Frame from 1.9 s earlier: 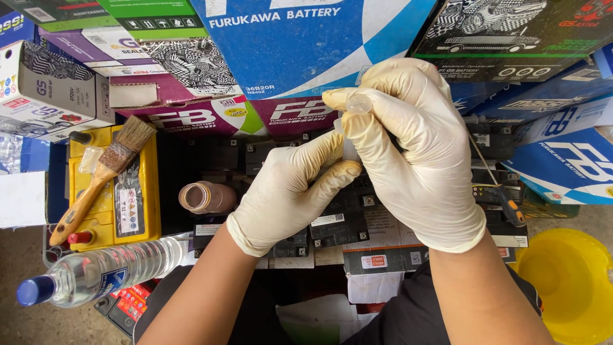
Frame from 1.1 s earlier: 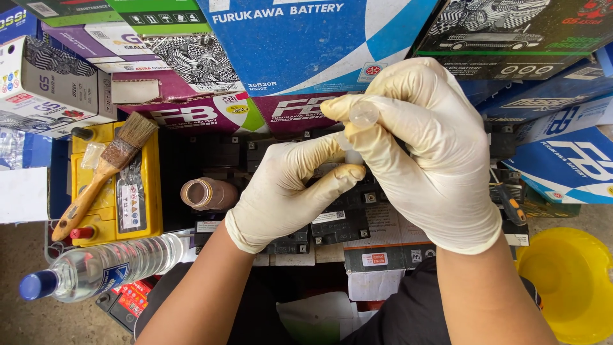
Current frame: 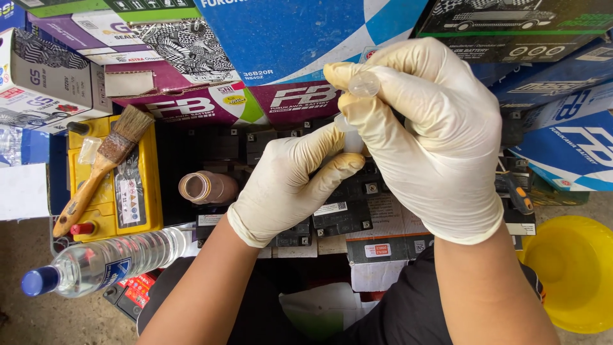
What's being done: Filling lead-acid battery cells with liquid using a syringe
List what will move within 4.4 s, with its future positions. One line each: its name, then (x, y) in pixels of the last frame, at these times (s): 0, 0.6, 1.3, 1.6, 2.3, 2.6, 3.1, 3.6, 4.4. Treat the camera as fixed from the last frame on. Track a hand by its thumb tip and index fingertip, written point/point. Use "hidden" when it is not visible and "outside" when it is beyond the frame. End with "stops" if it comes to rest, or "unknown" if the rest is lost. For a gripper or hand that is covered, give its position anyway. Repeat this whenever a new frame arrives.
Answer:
clear plastic syringe: (353, 129) (353, 129) (530, 206) (586, 293) outside outside outside (609, 320) outside
left hand: (358, 163)/(362, 139) (356, 167)/(364, 127) (420, 288)/(447, 236) outside/(603, 298) outside outside outside outside/(607, 307) outside
right hand: (353, 100)/(345, 71) (351, 88)/(345, 66) (607, 199)/(572, 194) (558, 309)/(582, 316) outside (584, 343)/outside (574, 326)/(594, 308) (579, 321)/(590, 306) outside

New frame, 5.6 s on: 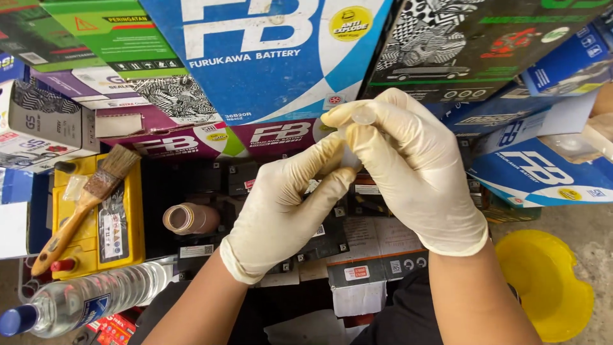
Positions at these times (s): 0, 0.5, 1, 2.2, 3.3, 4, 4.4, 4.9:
clear plastic syringe: (352, 151) (353, 142) (345, 147) (342, 147) (340, 145) (341, 144) (339, 154) (337, 160)
left hand: (348, 178)/(353, 135) (350, 169)/(355, 129) (345, 173)/(350, 134) (347, 176)/(348, 138) (345, 175)/(347, 149) (342, 168)/(350, 160) (327, 137)/(344, 140) (327, 143)/(350, 123)
right hand: (360, 127)/(337, 117) (361, 122)/(345, 116) (349, 127)/(336, 116) (343, 125)/(328, 109) (340, 113)/(329, 93) (339, 112)/(329, 103) (338, 127)/(324, 106) (335, 134)/(318, 115)

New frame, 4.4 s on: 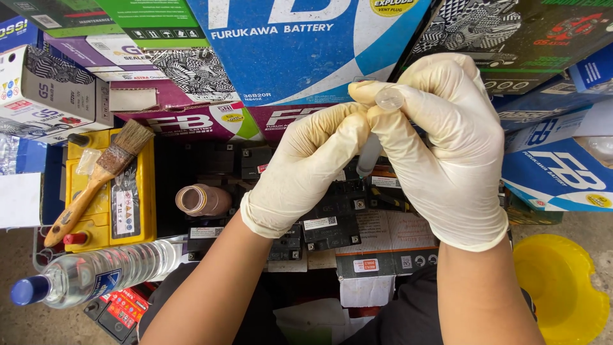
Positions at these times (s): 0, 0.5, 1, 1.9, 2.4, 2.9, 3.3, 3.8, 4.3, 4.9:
clear plastic syringe: (373, 142) (370, 149) (370, 148) (373, 145) (373, 144) (373, 142) (374, 136) (374, 130) (377, 125) (374, 122)
left hand: (360, 122)/(377, 127) (359, 129)/(384, 108) (362, 133)/(380, 122) (368, 132)/(384, 112) (365, 132)/(383, 120) (365, 137)/(382, 119) (366, 133)/(385, 108) (365, 133)/(389, 108) (367, 134)/(390, 110) (365, 134)/(392, 114)
right hand: (379, 111)/(361, 86) (375, 119)/(355, 96) (378, 106)/(358, 92) (379, 103)/(354, 90) (382, 97)/(353, 91) (383, 89)/(355, 85) (383, 85)/(355, 82) (388, 77)/(357, 75) (392, 71)/(362, 75) (393, 61)/(355, 69)

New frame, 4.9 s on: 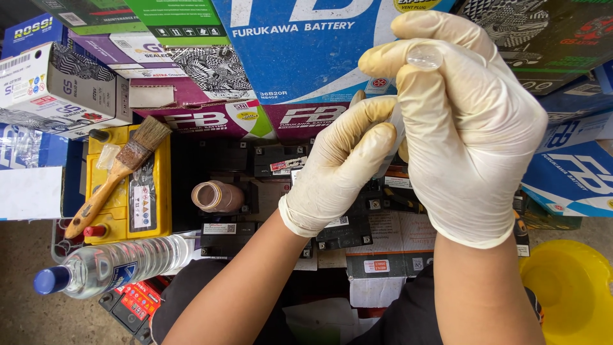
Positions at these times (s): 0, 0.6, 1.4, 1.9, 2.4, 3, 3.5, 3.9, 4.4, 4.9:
clear plastic syringe: (397, 120) (398, 121) (404, 119) (407, 120) (423, 127) (415, 121) (422, 117) (421, 118) (413, 115) (370, 92)
left hand: (386, 132)/(413, 113) (387, 135)/(414, 119) (390, 136)/(415, 123) (394, 137)/(412, 136) (406, 145)/(423, 142) (400, 145)/(420, 122) (402, 145)/(427, 130) (404, 145)/(426, 129) (399, 140)/(428, 134) (374, 129)/(403, 109)
right hand: (424, 57)/(380, 66) (426, 58)/(380, 69) (437, 54)/(387, 69) (439, 60)/(390, 75) (466, 85)/(403, 87) (461, 59)/(403, 77) (460, 46)/(404, 62) (450, 43)/(393, 40) (488, 90)/(416, 38) (606, 110)/(541, 43)

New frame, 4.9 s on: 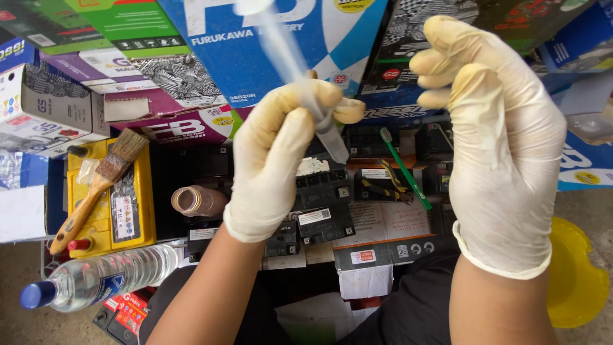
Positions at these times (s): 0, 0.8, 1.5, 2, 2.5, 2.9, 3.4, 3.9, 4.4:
clear plastic syringe: (301, 86) (597, 316) outside (578, 327) (572, 325) (587, 331) (612, 344) outside outside
left hand: (306, 117)/(334, 98) (562, 342)/(598, 337) outside outside/(566, 320) outside/(559, 323) (587, 339)/(567, 315) outside/(598, 328) outside outside/(594, 333)
right hand: (471, 80)/(438, 32) outside/(605, 282) outside (524, 333)/(568, 313) (530, 341)/(569, 313) (545, 339)/(576, 314) outside/(605, 330) outside/(583, 320) outside/(603, 332)

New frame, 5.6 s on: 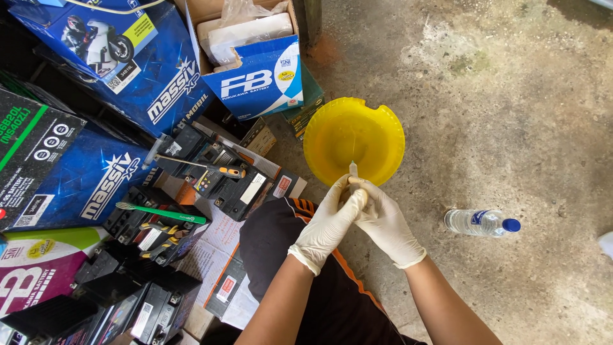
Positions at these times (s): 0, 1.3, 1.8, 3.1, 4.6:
left hand: (370, 192)/(356, 174) (374, 203)/(357, 187) (355, 170)/(349, 173) (371, 193)/(362, 179) (357, 181)/(354, 180)
right hand: (344, 208)/(351, 174) (343, 200)/(346, 177) (342, 201)/(347, 178) (352, 191)/(349, 177) (347, 186)/(343, 175)

